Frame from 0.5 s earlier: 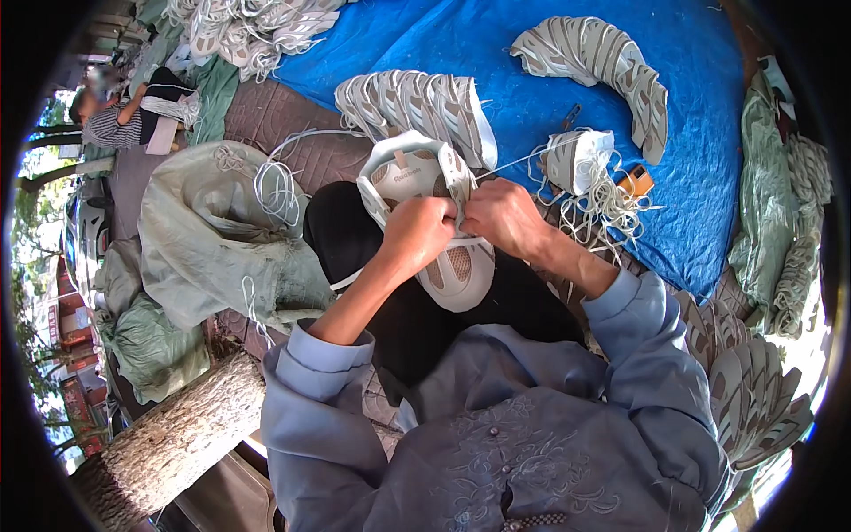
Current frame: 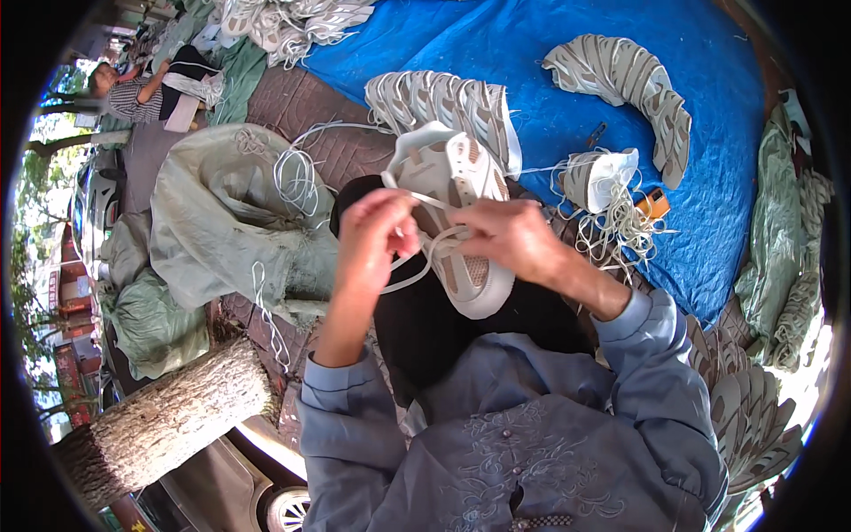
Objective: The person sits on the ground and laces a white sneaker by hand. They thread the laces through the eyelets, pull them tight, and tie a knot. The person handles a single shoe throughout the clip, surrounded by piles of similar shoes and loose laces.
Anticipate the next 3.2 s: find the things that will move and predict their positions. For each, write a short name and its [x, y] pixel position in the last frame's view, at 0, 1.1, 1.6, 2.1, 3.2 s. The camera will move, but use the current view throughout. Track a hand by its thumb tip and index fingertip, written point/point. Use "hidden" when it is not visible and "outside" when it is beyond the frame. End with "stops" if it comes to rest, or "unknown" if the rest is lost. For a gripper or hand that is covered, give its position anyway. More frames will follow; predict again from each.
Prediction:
white and beige sneaker: [452, 219] [464, 202] [456, 215] stops
white flat shoelace: [436, 237] [471, 215] [455, 228] [461, 220] [457, 218]
left hand: [407, 202]/[416, 204] [187, 281]/[188, 276] [451, 264]/[446, 257] [429, 240]/[427, 235] [425, 217]/[423, 213]
right hand: [464, 249]/[462, 225] [722, 69]/[722, 69] [500, 212]/[486, 203] [533, 142]/[534, 135] [496, 201]/[491, 196]

